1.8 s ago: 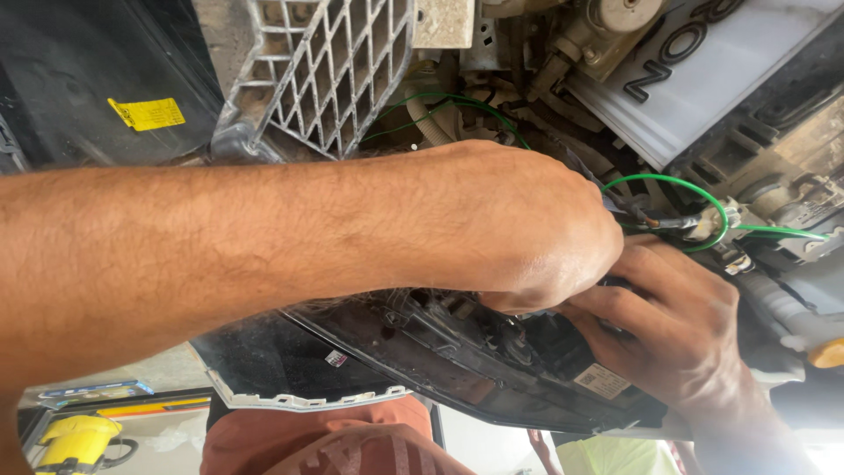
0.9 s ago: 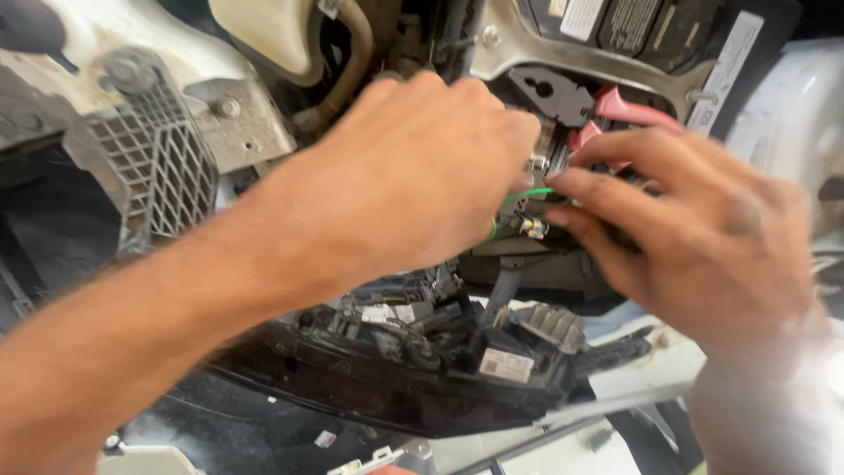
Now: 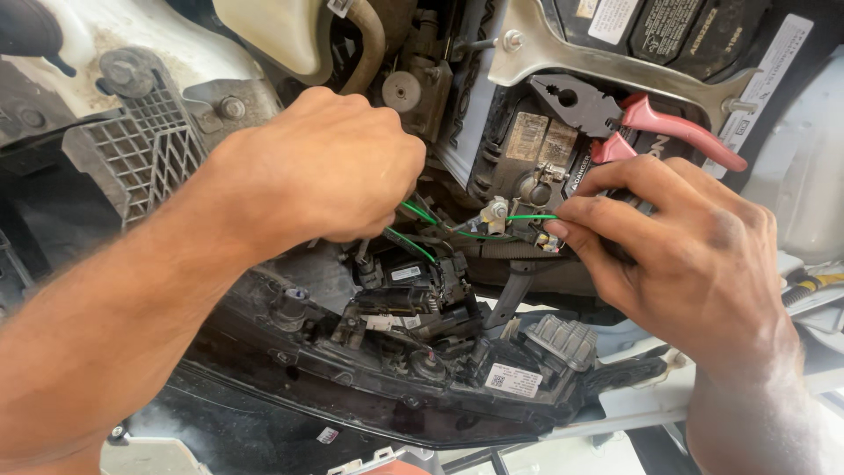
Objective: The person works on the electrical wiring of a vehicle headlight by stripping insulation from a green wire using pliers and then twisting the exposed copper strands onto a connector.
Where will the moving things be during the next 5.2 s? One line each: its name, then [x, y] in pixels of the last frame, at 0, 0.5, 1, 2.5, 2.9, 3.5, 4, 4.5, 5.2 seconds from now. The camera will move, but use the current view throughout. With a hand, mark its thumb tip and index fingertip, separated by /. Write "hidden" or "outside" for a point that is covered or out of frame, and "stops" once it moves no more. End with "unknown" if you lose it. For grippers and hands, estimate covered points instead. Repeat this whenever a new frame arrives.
green wire: [508, 220] [518, 224] [518, 224] [586, 255] [623, 236] [613, 248] [582, 247] [570, 260] [535, 250]
black electrical tape roll: hidden [625, 254] [619, 256] [694, 305] [714, 301] [774, 279] hidden hidden hidden
left hand: [381, 225]/[361, 206] [451, 233]/[445, 193] [472, 208]/[474, 180] [556, 239]/[534, 215] [624, 270]/[630, 242] [592, 257]/[596, 244] [580, 249]/[558, 234] [576, 245]/[541, 258] [546, 253]/[528, 231]
right hand: [559, 226]/[567, 210] [556, 241]/[572, 224] [553, 238]/[568, 218] [594, 277]/[616, 258] [617, 249]/[660, 240] [649, 253]/[689, 201] [599, 230]/[618, 227] [644, 243]/[627, 239] [600, 269]/[613, 249]

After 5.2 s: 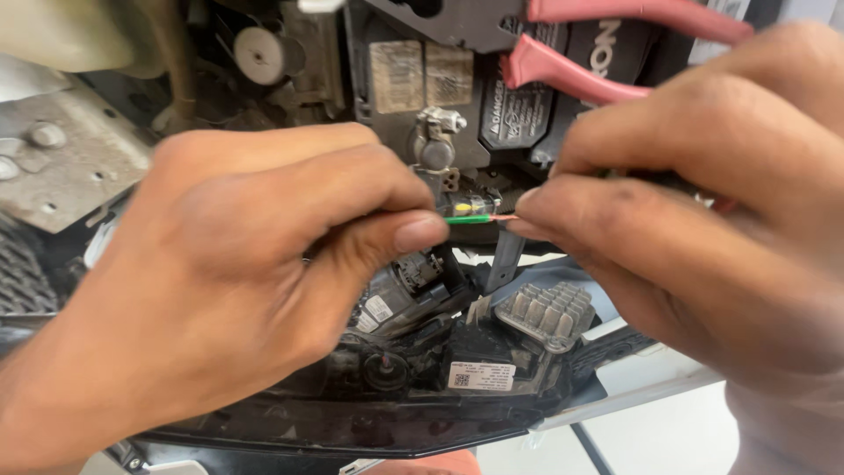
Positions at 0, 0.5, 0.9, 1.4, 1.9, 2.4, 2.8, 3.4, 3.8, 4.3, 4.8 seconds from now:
green wire: [464, 219] [429, 206] [437, 194] [452, 191] [479, 193] [477, 168] [478, 204] [485, 156] [478, 121] [322, 242] [319, 224]
red-handled pliers: [530, 29] [530, 29] [530, 29] [530, 29] [530, 29] [530, 29] [530, 29] [530, 29] [530, 29] [530, 29] [547, 8]
left hand: [433, 240]/[403, 214] [410, 209]/[390, 195] [416, 212]/[380, 192] [418, 211]/[378, 213] [457, 235]/[435, 227] [447, 255]/[443, 232] [418, 245]/[422, 205] [425, 202]/[432, 165] [425, 163]/[426, 136] [297, 256]/[317, 233] [284, 242]/[299, 212]
right hand: [539, 234]/[544, 208] [514, 249]/[510, 197] [520, 220]/[490, 191] [505, 230]/[501, 195] [517, 245]/[504, 205] [516, 238]/[501, 179] [723, 155]/[732, 116] unknown

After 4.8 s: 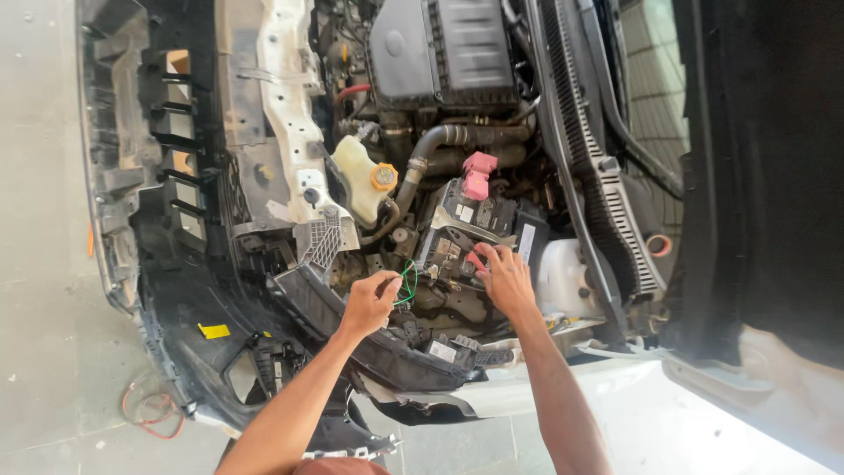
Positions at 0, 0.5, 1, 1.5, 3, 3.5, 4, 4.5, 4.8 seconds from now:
green wire: [407, 282] [402, 298] [368, 356] [371, 378] [371, 370] [381, 353] [369, 339] stops
red-handled pliers: [476, 253] [471, 315] [368, 453] [403, 471] [454, 457] [405, 423] [400, 412] [401, 417] [400, 427]
left hand: [398, 281]/[400, 280] [407, 326]/[410, 324] [366, 399]/[368, 393] [389, 429]/[380, 426] [396, 443]/[368, 452] [385, 369]/[381, 326] [397, 388]/[376, 364] [400, 401]/[378, 376] [389, 388]/[373, 381]
right hand: [477, 274]/[480, 244] [461, 333]/[458, 310] outside/[360, 442] outside/[404, 437] [437, 451]/[444, 418] [388, 406]/[386, 392] [398, 416]/[401, 383] [406, 408]/[408, 381] [402, 407]/[402, 382]

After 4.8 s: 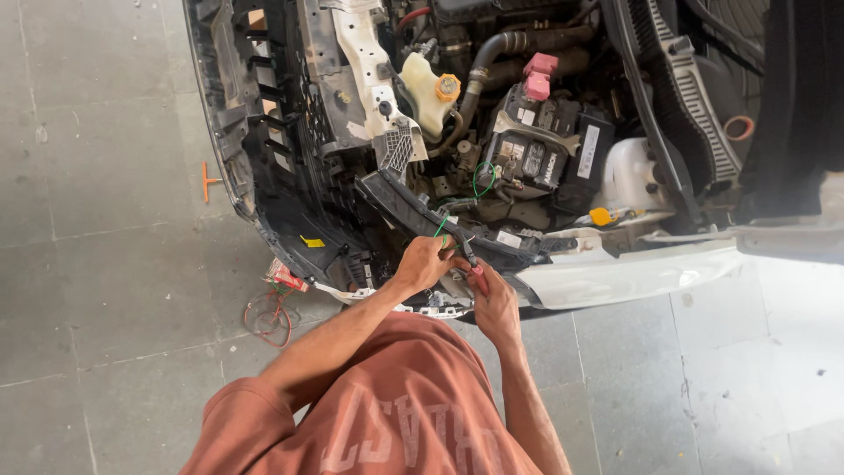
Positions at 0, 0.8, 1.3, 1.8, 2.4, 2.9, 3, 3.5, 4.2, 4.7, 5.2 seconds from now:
green wire: [440, 227] [445, 224] [446, 221] [445, 229] [447, 233] [451, 238] [453, 237] [457, 234] [465, 243] [459, 240] [457, 240]
red-handled pliers: [476, 268] [490, 269] [533, 276] [536, 266] [700, 93] [707, 71] [707, 75] [716, 95] stops
left hand: [462, 262]/[448, 257] [480, 261]/[448, 255] [472, 247]/[449, 246] [458, 264]/[462, 267] [443, 268]/[442, 277] [441, 266]/[449, 263] [443, 265]/[450, 262] [463, 257]/[469, 254] [467, 278]/[467, 272] [468, 274]/[468, 271] [457, 263]/[460, 261]
right hand: [474, 274]/[474, 257] [481, 276]/[481, 265] [529, 291]/[526, 277] [525, 279]/[523, 275] [677, 101]/[710, 78] [691, 65]/[711, 56] [686, 71]/[713, 58] [487, 255]/[479, 235] [477, 268]/[471, 264] stops

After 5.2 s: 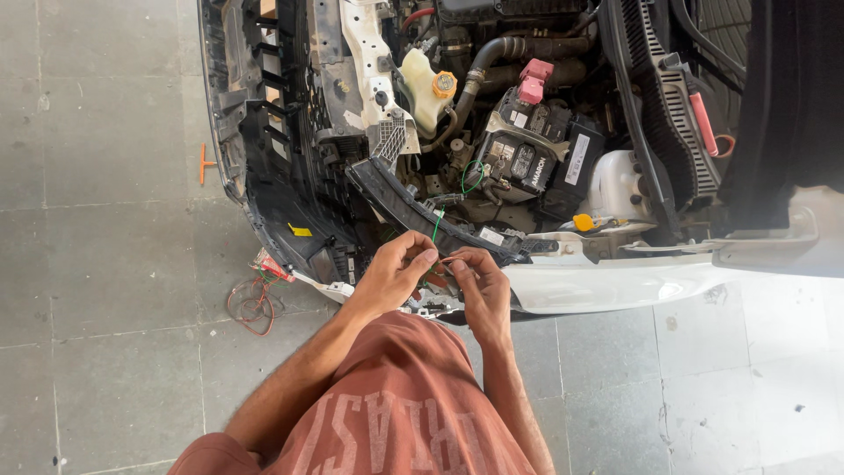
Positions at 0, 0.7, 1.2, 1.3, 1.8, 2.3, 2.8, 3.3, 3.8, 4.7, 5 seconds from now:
left hand: [434, 253]/[438, 252] [440, 252]/[441, 255] [443, 259]/[442, 255] [440, 261]/[438, 252] [434, 257]/[436, 259] [438, 266]/[440, 263] [432, 262]/[435, 259] [427, 254]/[432, 255] [428, 254]/[433, 256] [393, 223]/[401, 230] [426, 277]/[441, 251]
right hand: [459, 263]/[454, 260] [453, 258]/[447, 258] [449, 257]/[443, 252] [449, 258]/[445, 254] [451, 264]/[444, 261] [449, 269]/[444, 262] [446, 268]/[441, 257] [453, 263]/[445, 262] [440, 278]/[446, 254] [449, 271]/[447, 267] [458, 268]/[456, 263]

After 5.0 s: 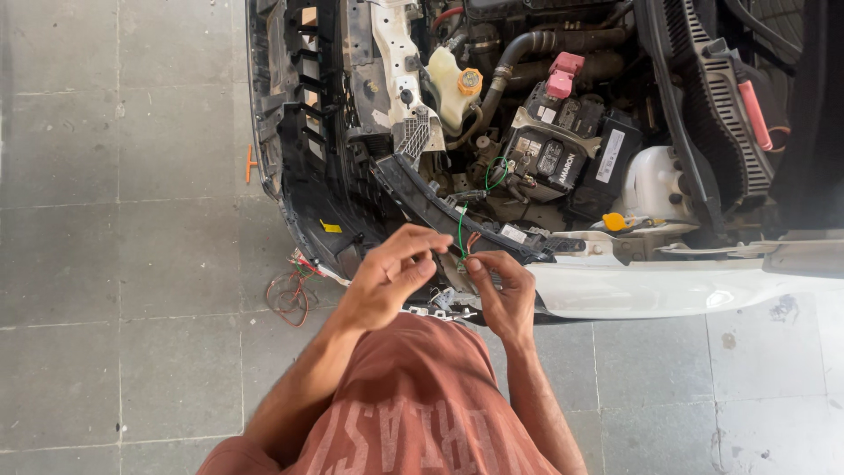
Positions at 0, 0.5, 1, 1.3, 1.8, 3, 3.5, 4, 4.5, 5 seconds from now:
left hand: [433, 268]/[449, 243] [469, 372]/[493, 357] [469, 394]/[472, 394] [470, 401]/[472, 398] [459, 266]/[458, 241] [453, 252]/[456, 254] [453, 253]/[454, 259] [457, 266]/[461, 277] [448, 258]/[448, 277] [447, 267]/[449, 281]
right hand: [471, 263]/[471, 258] [475, 265]/[472, 263] [473, 265]/[471, 261] [475, 266]/[473, 262] [471, 269]/[471, 263] [478, 268]/[477, 262] [463, 270]/[461, 260] [470, 271]/[471, 267] [457, 284]/[460, 262] [460, 283]/[458, 272]

